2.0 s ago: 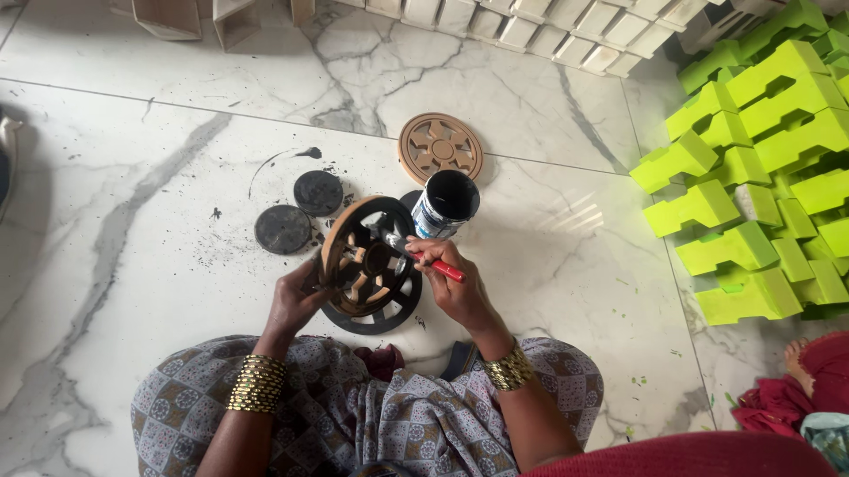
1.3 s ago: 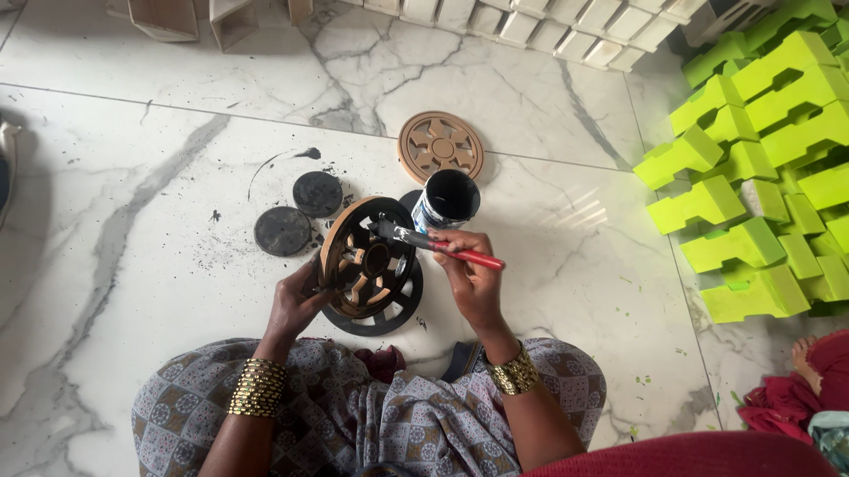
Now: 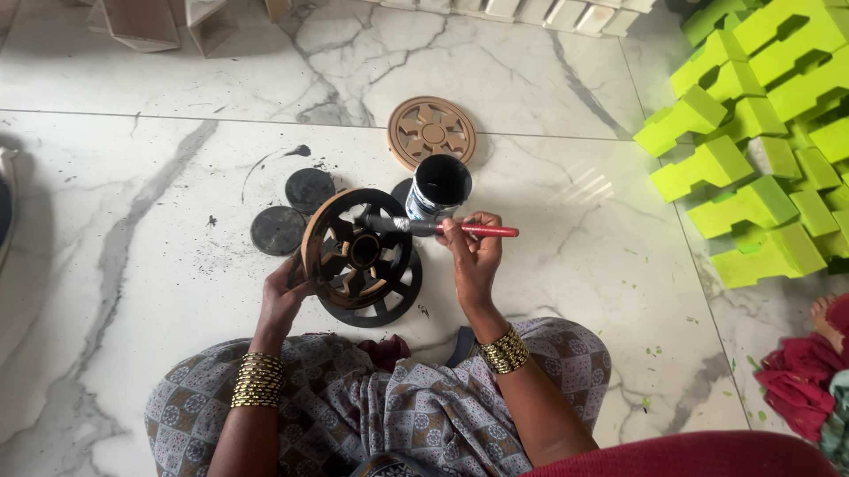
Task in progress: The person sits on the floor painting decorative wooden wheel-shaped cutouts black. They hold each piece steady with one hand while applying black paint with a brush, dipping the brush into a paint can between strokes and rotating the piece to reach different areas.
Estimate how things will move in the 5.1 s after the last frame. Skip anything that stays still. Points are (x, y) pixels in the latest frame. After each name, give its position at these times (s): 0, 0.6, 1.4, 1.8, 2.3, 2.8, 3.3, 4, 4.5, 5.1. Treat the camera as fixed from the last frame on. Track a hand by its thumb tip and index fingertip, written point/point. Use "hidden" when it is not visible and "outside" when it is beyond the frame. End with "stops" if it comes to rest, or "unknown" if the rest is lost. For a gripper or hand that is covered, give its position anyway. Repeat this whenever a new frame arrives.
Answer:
partly black-painted wooden wheel cutout: (358, 249) (369, 255) (374, 259) (372, 257) (373, 256) (366, 252) (354, 249) (354, 248) (346, 249) (357, 248)
red-handled paintbrush: (442, 228) (423, 242) (459, 224) (461, 225) (458, 231) (460, 227) (441, 233) (453, 228) (457, 214) (461, 203)
left hand: (318, 281)/(313, 254) (329, 290)/(325, 267) (336, 296)/(327, 261) (333, 295)/(328, 264) (336, 293)/(330, 267) (323, 282)/(319, 255) (311, 278)/(309, 252) (313, 274)/(308, 247) (305, 269)/(300, 247) (328, 242)/(317, 215)
right hand: (449, 225)/(464, 222) (415, 240)/(430, 233) (454, 213)/(472, 210) (465, 213)/(486, 208) (457, 225)/(478, 219) (463, 228)/(478, 224) (442, 230)/(455, 226) (463, 225)/(474, 221) (481, 210)/(493, 205) (489, 199)/(499, 197)

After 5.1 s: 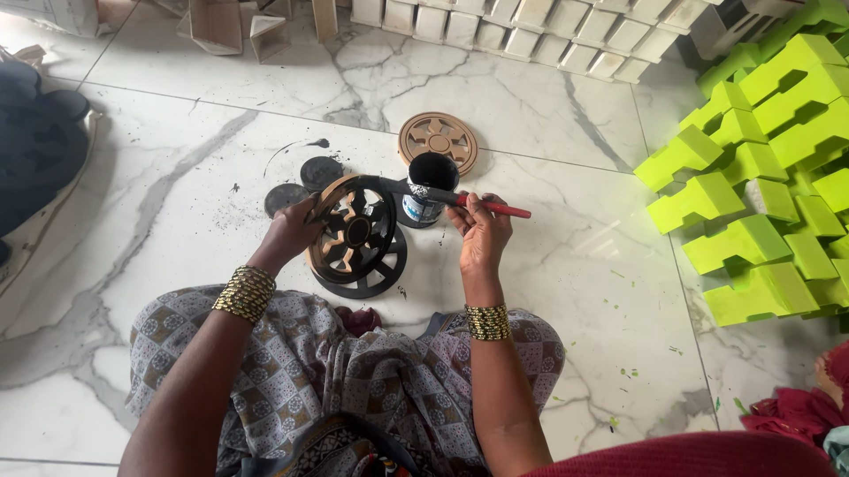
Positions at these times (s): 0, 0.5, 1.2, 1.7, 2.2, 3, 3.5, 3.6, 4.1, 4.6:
partly black-painted wooden wheel cutout: (354, 231) (355, 228) (359, 229) (351, 230) (344, 231) (357, 238) (354, 236) (351, 233) (365, 234) (378, 232)
red-handled paintbrush: (448, 197) (453, 213) (451, 218) (445, 230) (453, 214) (462, 193) (506, 202) (506, 209) (502, 216) (446, 210)
left hand: (329, 220)/(324, 196) (335, 233)/(324, 186) (335, 233)/(331, 186) (336, 244)/(325, 230) (329, 244)/(310, 192) (323, 254)/(320, 236) (324, 251)/(320, 241) (324, 250)/(320, 235) (344, 261)/(336, 244) (353, 262)/(350, 236)
right hand: (474, 196)/(484, 197) (465, 197)/(479, 195) (441, 199)/(456, 197) (459, 213)/(474, 212) (474, 214)/(484, 212) (457, 194)/(465, 192) (521, 192)/(523, 196) (530, 201)/(526, 205) (519, 209)/(522, 213) (447, 211)/(460, 206)

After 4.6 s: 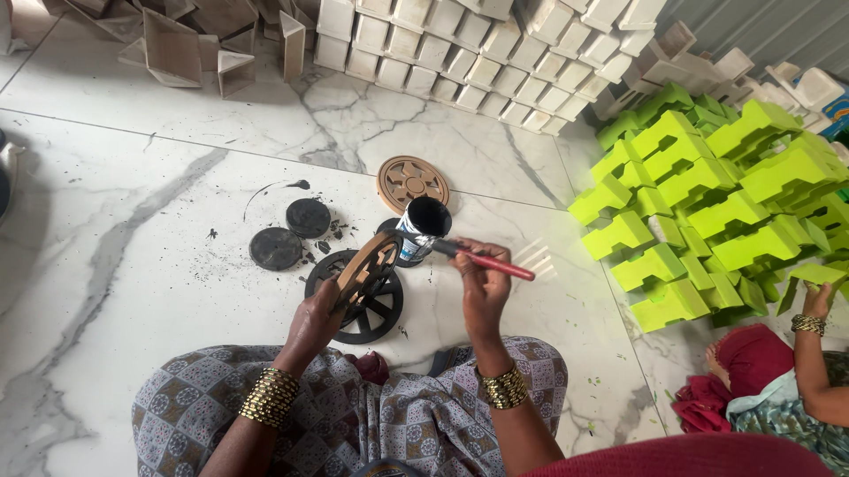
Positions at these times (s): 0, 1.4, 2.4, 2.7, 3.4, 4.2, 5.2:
partly black-painted wooden wheel cutout: (367, 273) (356, 281) (341, 282) (338, 283) (337, 290) (340, 283) (345, 277)
red-handled paintbrush: (460, 252) (439, 292) (468, 249) (438, 281) (452, 240) (482, 244) (454, 255)
left hand: (343, 305)/(339, 279) (331, 311)/(326, 288) (309, 311)/(302, 295) (308, 314)/(299, 298) (305, 317)/(302, 290) (312, 309)/(309, 282) (323, 301)/(318, 277)
right hand: (461, 253)/(472, 248) (425, 291)/(433, 286) (469, 250)/(481, 246) (436, 281)/(448, 278) (446, 239)/(454, 239) (502, 241)/(499, 246) (450, 259)/(462, 254)

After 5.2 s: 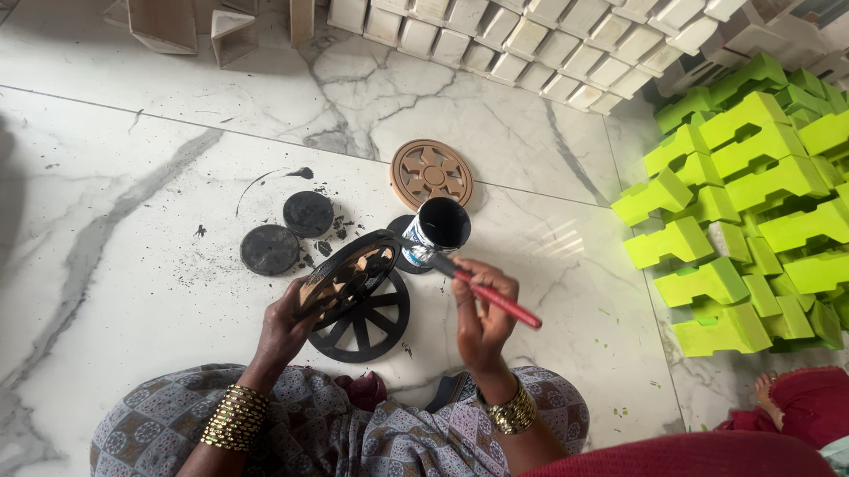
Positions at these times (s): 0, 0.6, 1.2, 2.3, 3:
partly black-painted wooden wheel cutout: (348, 280) (343, 282) (325, 286) (312, 288) (314, 281)
red-handled paintbrush: (467, 280) (467, 285) (488, 276) (458, 276) (452, 235)
left hand: (322, 305)/(318, 279) (312, 310)/(310, 282) (292, 313)/(290, 292) (270, 321)/(273, 295) (270, 318)/(268, 292)
right hand: (461, 284)/(477, 280) (459, 292)/(474, 287) (476, 274)/(488, 269) (464, 273)/(474, 267) (448, 236)/(457, 233)

